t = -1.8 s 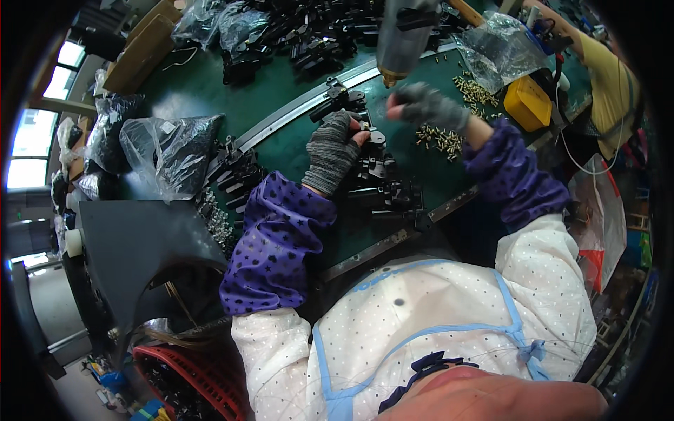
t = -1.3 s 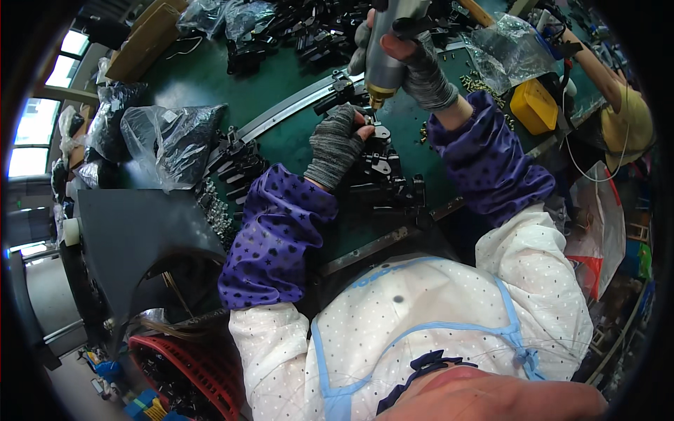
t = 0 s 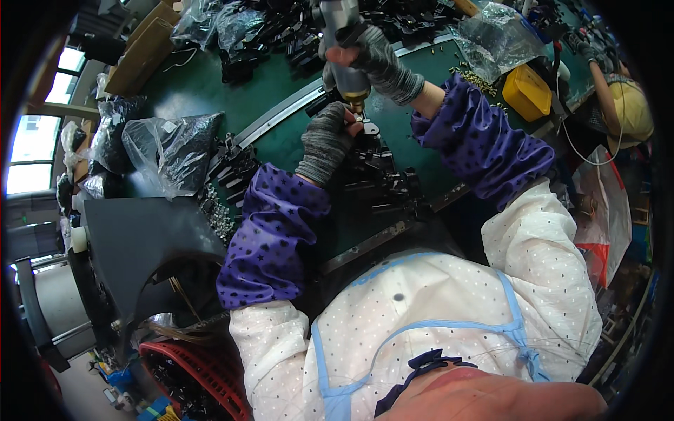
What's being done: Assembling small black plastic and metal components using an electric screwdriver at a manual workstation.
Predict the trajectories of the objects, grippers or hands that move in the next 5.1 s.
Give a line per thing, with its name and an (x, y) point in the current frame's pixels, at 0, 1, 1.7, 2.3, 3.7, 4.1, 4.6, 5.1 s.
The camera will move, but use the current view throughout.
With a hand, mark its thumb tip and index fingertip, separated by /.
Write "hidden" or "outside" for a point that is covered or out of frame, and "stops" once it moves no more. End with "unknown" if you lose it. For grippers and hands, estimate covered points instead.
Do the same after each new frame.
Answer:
silver electric screwdriver: (347, 53) (367, 31) (367, 31) (367, 31) (374, 63) (370, 62) (344, 65) (373, 32)
small brass screw: hidden hidden (414, 125) (356, 125) (362, 129) (363, 129) (362, 130) (350, 136)
left hand: (360, 126)/(348, 118) (335, 145)/(332, 122) (247, 124)/(240, 118) (352, 140)/(350, 128) (363, 139)/(353, 131) (363, 138)/(353, 131) (361, 139)/(354, 129) (278, 98)/(263, 93)
right hand: (331, 55)/(317, 38) (420, 133)/(420, 107) (425, 123)/(424, 119) (360, 122)/(359, 123) (370, 65)/(349, 49) (361, 68)/(343, 52) (337, 77)/(323, 67) (387, 116)/(375, 79)

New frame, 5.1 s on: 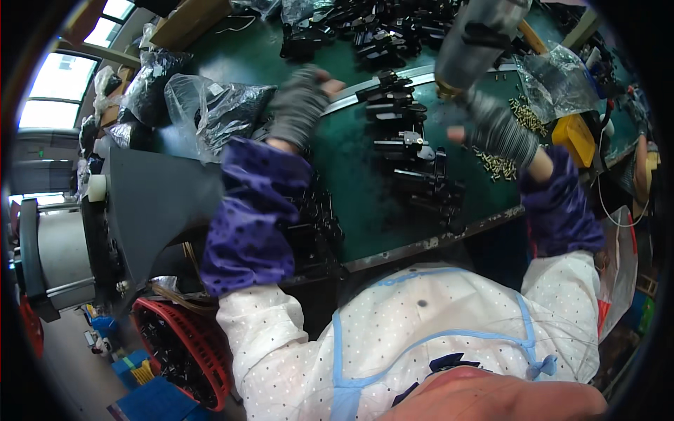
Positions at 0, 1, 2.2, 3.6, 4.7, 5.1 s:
silver electric screwdriver: (474, 44) (474, 44) (474, 44) (460, 114) (459, 30) (459, 30)
left hand: (340, 86)/(325, 77) (369, 145)/(369, 139) (424, 183)/(428, 169) (431, 179)/(426, 169) (263, 132)/(265, 119) (260, 117)/(255, 112)
right hand: (448, 133)/(444, 93) (435, 143)/(432, 134) (434, 165)/(432, 164) (442, 132)/(427, 101) (464, 157)/(463, 150) (479, 174)/(475, 167)

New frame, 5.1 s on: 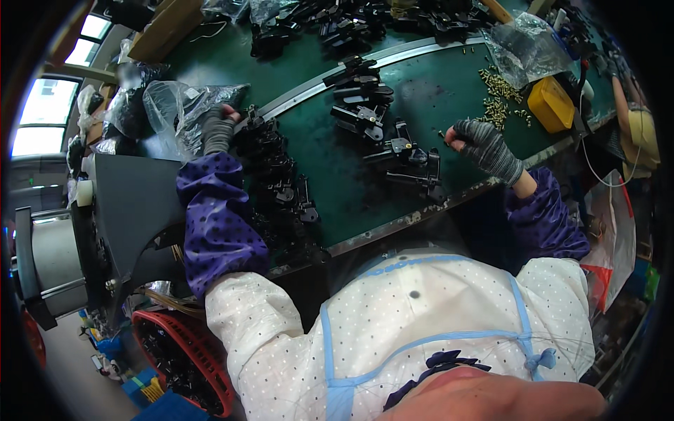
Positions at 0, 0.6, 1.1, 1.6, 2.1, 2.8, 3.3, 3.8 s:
silver electric screwdriver: (404, 5) (404, 5) (404, 5) (419, 29) (433, 53) (490, 126) (488, 129) (461, 108)
small brass screw: (442, 135) (443, 150) (430, 176) (432, 180) (434, 183) stops
left hand: (236, 116)/(232, 112) (321, 152)/(324, 135) (422, 189)/(429, 172) (426, 193)/(422, 180) (425, 187)/(426, 177) (428, 195)/(430, 176) (428, 193)/(427, 180) (426, 191)/(425, 183)
right hand: (455, 144)/(450, 138) (453, 153)/(447, 145) (443, 179)/(436, 174) (434, 143)/(429, 120) (434, 37)/(424, 2) (467, 154)/(453, 101) (468, 169)/(446, 113) (439, 151)/(421, 105)

